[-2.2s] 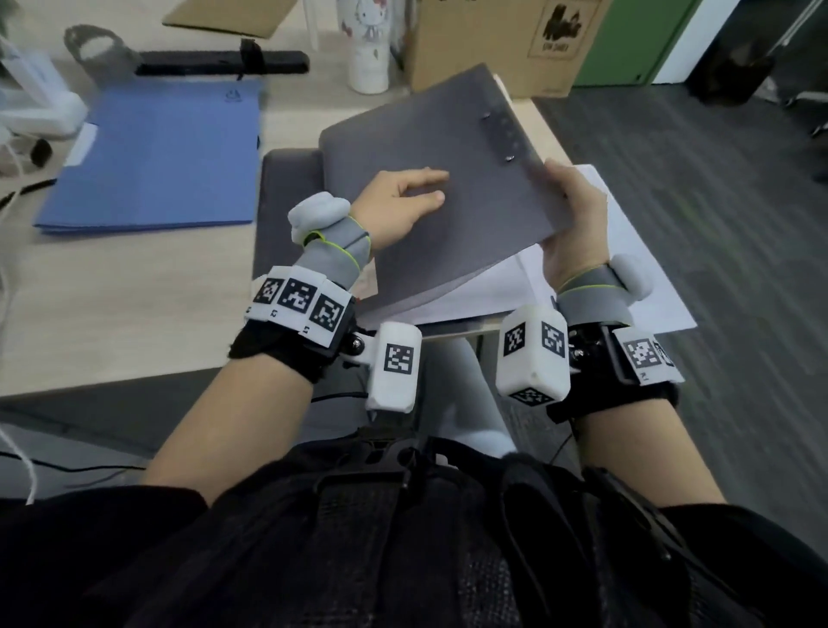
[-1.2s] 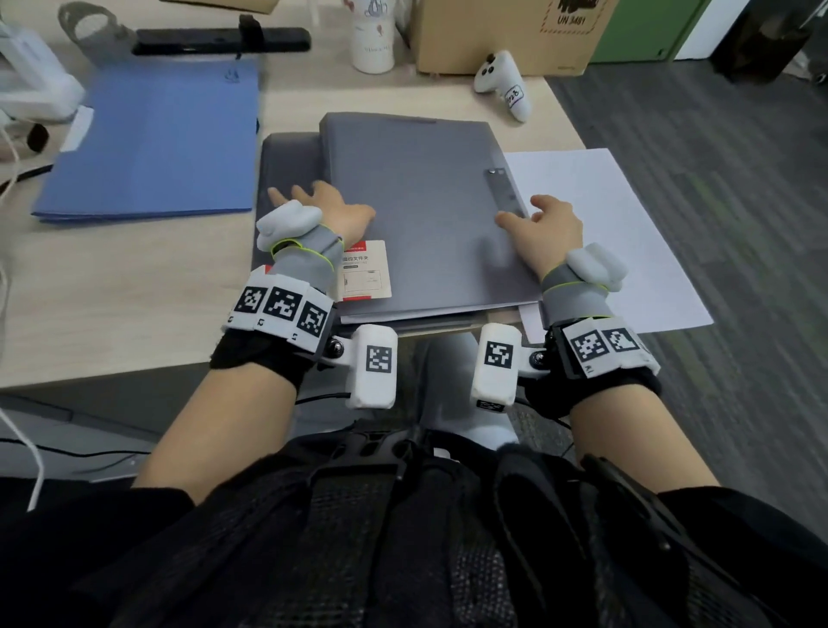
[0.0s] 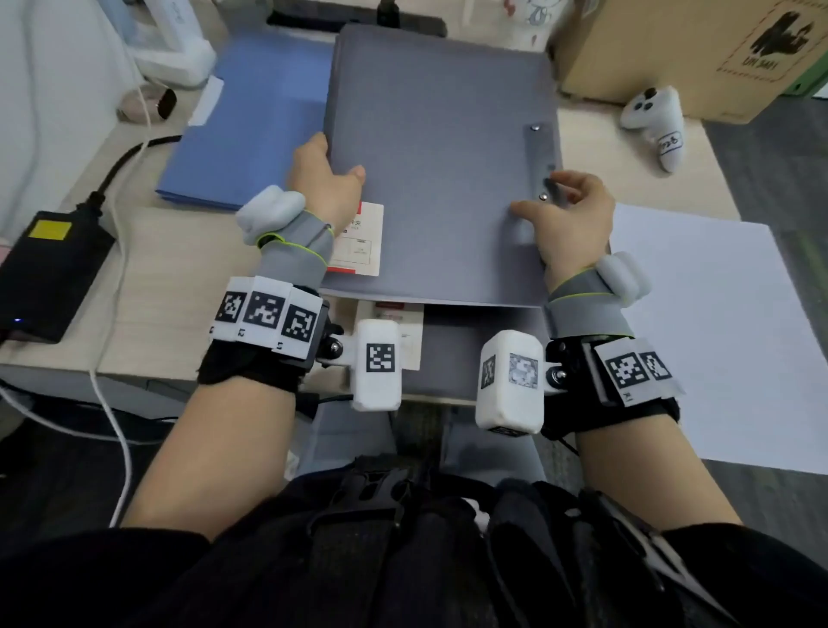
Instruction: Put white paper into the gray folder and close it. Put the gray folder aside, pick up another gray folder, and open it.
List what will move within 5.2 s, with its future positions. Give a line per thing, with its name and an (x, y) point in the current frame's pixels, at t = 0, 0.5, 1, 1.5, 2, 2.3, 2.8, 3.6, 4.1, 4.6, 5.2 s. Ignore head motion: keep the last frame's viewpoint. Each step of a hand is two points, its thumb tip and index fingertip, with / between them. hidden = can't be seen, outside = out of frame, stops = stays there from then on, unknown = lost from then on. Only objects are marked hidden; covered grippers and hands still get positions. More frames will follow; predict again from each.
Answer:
gray folder: (440, 168) (299, 113) (269, 99) (265, 102) (253, 116) stops
gray folder: (446, 339) (446, 339) (446, 339) (446, 339) (446, 339) (446, 339) (446, 339) (509, 279) (533, 267) (517, 249) (324, 276)
left hand: (359, 168)/(349, 154) (236, 123)/(216, 93) (211, 108)/(204, 82) (217, 112)/(208, 86) (244, 135)/(237, 107) (282, 149)/(284, 124) (399, 216)/(398, 194) (443, 259)/(442, 234) (456, 251)/(450, 225) (454, 206)/(462, 217) (160, 45)/(249, 72)
right hand: (515, 201)/(549, 173) (374, 167)/(397, 128) (341, 161)/(359, 126) (321, 160)/(352, 132) (330, 152)/(360, 127) (355, 157)/(364, 140) (446, 204)/(454, 193) (623, 292)/(623, 274) (661, 253)/(664, 235) (575, 182)/(573, 168) (204, 107)/(273, 74)

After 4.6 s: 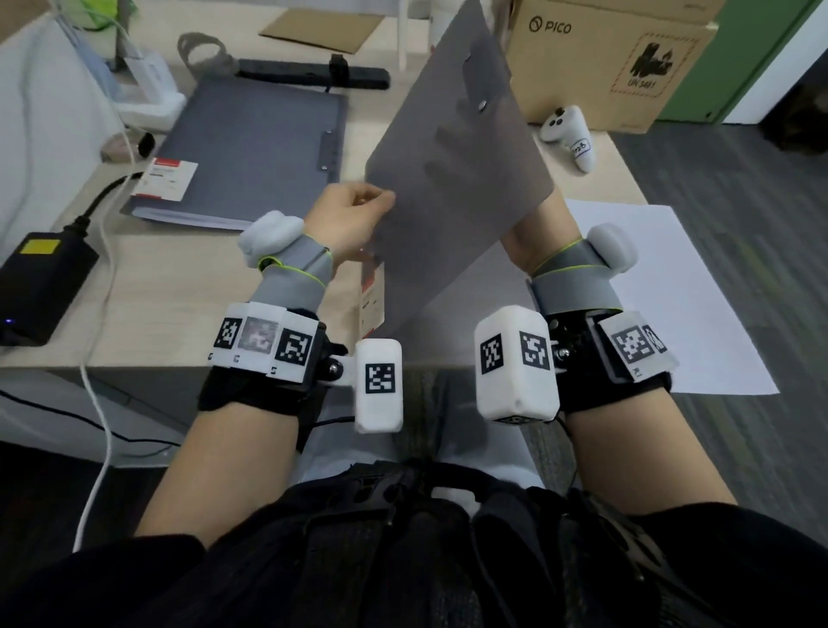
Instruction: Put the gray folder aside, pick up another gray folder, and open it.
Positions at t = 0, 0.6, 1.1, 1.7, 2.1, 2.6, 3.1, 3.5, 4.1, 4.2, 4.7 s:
gray folder: (446, 220) (281, 243) (326, 246) (348, 264) (367, 269) (368, 278) (361, 276) (372, 274) (372, 286) (345, 281) (345, 281)
left hand: (392, 192)/(401, 202) (145, 56)/(213, 87) (84, 220)/(83, 206) (121, 246)/(116, 276) (128, 246)/(140, 262) (141, 256)/(139, 252) (117, 201)/(140, 210) (167, 217)/(159, 190) (210, 205)/(181, 160) (241, 191)/(231, 162) (377, 182)/(386, 180)
right hand: (483, 161)/(475, 146) (178, 111)/(234, 95) (124, 231)/(159, 201) (217, 226)/(235, 186) (236, 252)/(286, 199) (237, 260)/(282, 203) (234, 259)/(281, 202) (234, 259)/(280, 203) (250, 256)/(283, 206) (273, 245)/(295, 209) (431, 192)/(433, 185)

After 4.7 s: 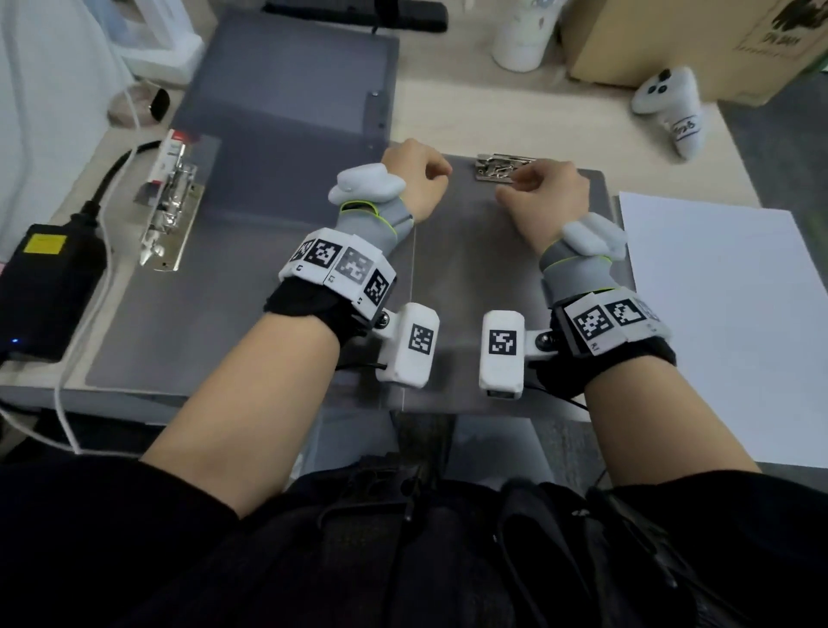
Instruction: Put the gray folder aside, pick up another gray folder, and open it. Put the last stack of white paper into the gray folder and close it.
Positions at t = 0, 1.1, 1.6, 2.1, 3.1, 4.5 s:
gray folder: (395, 278) (414, 280) (420, 281) (420, 280) (391, 267) (391, 267)
stack of white paper: (731, 324) (731, 324) (731, 324) (731, 324) (731, 324) (720, 305)
left hand: (440, 172)/(449, 166) (476, 158)/(483, 157) (517, 126)/(516, 134) (527, 154)/(555, 152) (576, 200)/(596, 187) (715, 288)/(704, 288)
right hand: (504, 186)/(506, 175) (504, 203)/(566, 170) (504, 203)/(567, 170) (504, 202)/(564, 170) (613, 220)/(609, 212) (806, 301)/(800, 295)

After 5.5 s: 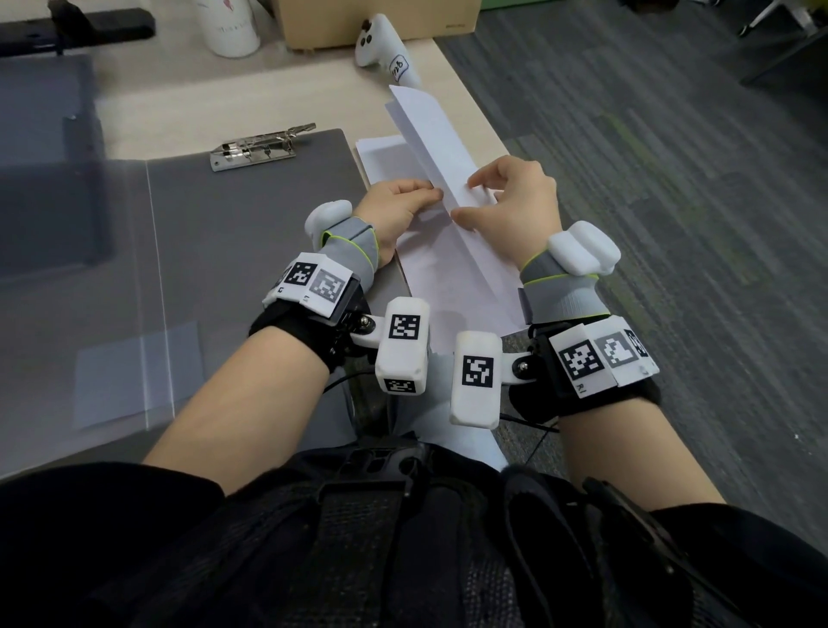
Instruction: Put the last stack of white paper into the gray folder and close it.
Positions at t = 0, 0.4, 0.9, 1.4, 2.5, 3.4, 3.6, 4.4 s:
stack of white paper: (459, 214) (475, 207) (482, 201) (482, 203) (450, 150) (262, 70) (243, 63) (289, 235)
left hand: (439, 195)/(440, 195) (440, 199)/(443, 200) (444, 200)/(446, 199) (445, 197)/(446, 195) (383, 153)/(372, 144) (86, 57)/(107, 75) (28, 36)/(39, 9) (153, 207)/(158, 169)
right hand: (454, 204)/(467, 183) (533, 196)/(516, 174) (436, 236)/(476, 202) (439, 226)/(478, 196) (568, 136)/(555, 112) (324, 131)/(330, 133) (301, 112)/(307, 116) (366, 195)/(365, 147)

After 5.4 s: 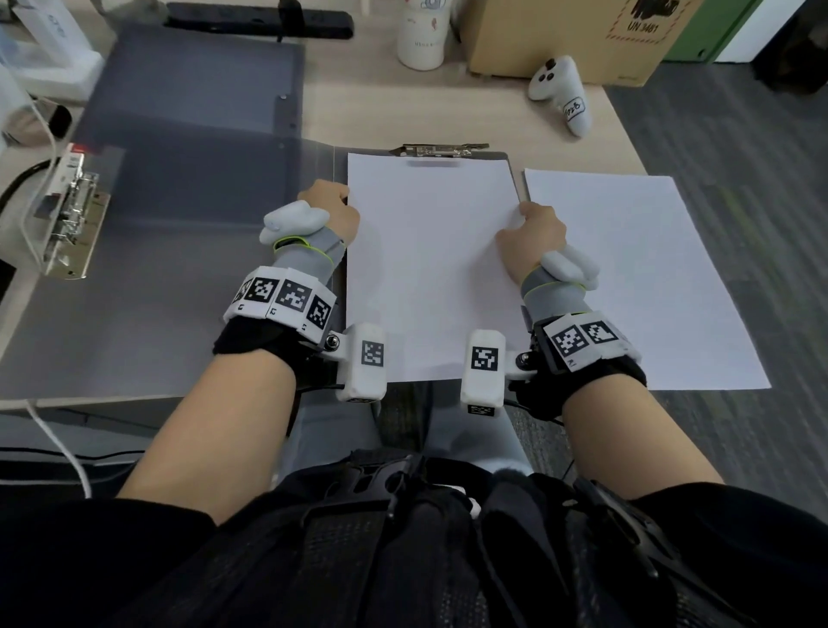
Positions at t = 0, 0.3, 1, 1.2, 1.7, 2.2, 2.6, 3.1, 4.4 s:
stack of white paper: (433, 259) (431, 255) (428, 252) (428, 251) (428, 247) (431, 250) (437, 247) (435, 246) (464, 258)
left hand: (333, 219)/(344, 212) (333, 214)/(356, 209) (350, 200)/(360, 186) (341, 205)/(358, 196) (355, 190)/(373, 183) (409, 122)/(404, 120) (412, 99)/(409, 104) (395, 137)/(384, 142) (492, 203)/(472, 180)
right hand: (515, 235)/(515, 219) (509, 234)/(512, 227) (492, 224)/(488, 217) (474, 213)/(476, 209) (435, 172)/(488, 148) (429, 178)/(438, 132) (426, 177)/(442, 137) (428, 175)/(444, 138) (492, 188)/(484, 182)

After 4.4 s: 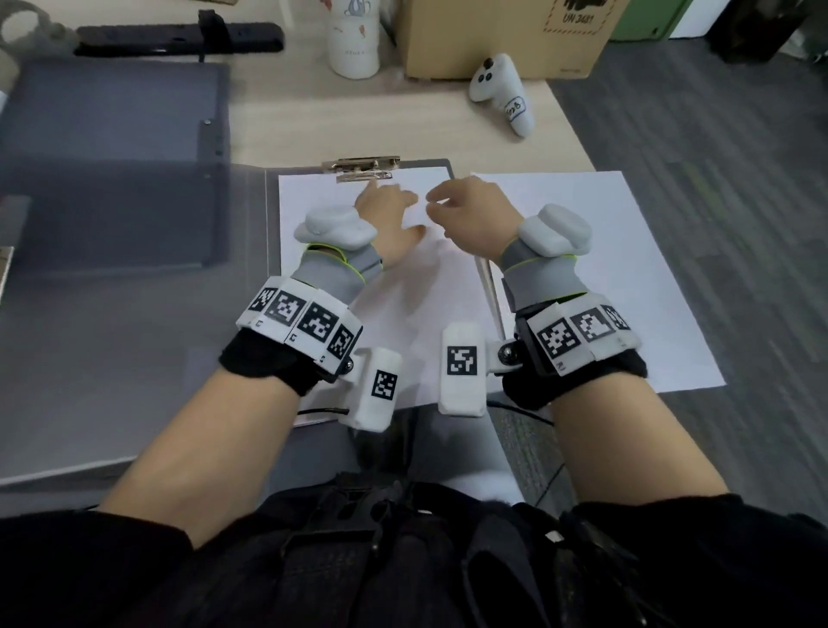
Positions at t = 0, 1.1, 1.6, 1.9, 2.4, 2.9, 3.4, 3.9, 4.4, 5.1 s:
gray folder: (239, 291) (239, 291) (239, 291) (239, 291) (239, 291) (239, 291) (239, 291) (304, 304) (346, 273) (353, 270)
stack of white paper: (605, 265) (587, 242) (638, 109) (582, 79) (465, 91) (326, 141) (220, 245) (187, 267) (221, 267) (217, 266)
left hand: (430, 219)/(411, 195) (502, 260)/(486, 246) (511, 155)/(514, 140) (428, 111)/(438, 67) (318, 124)/(302, 118) (162, 121)/(139, 89) (33, 246)/(14, 222) outside (62, 307)/(85, 267) (63, 351)/(81, 268)
right hand: (430, 203)/(423, 196) (683, 242)/(697, 241) (782, 129)/(798, 124) (682, 106)/(713, 105) (490, 186)/(499, 183) (378, 168)/(386, 159) (258, 242)/(270, 231) (231, 265)/(247, 257) (261, 267)/(281, 255) (261, 265)/(282, 249)

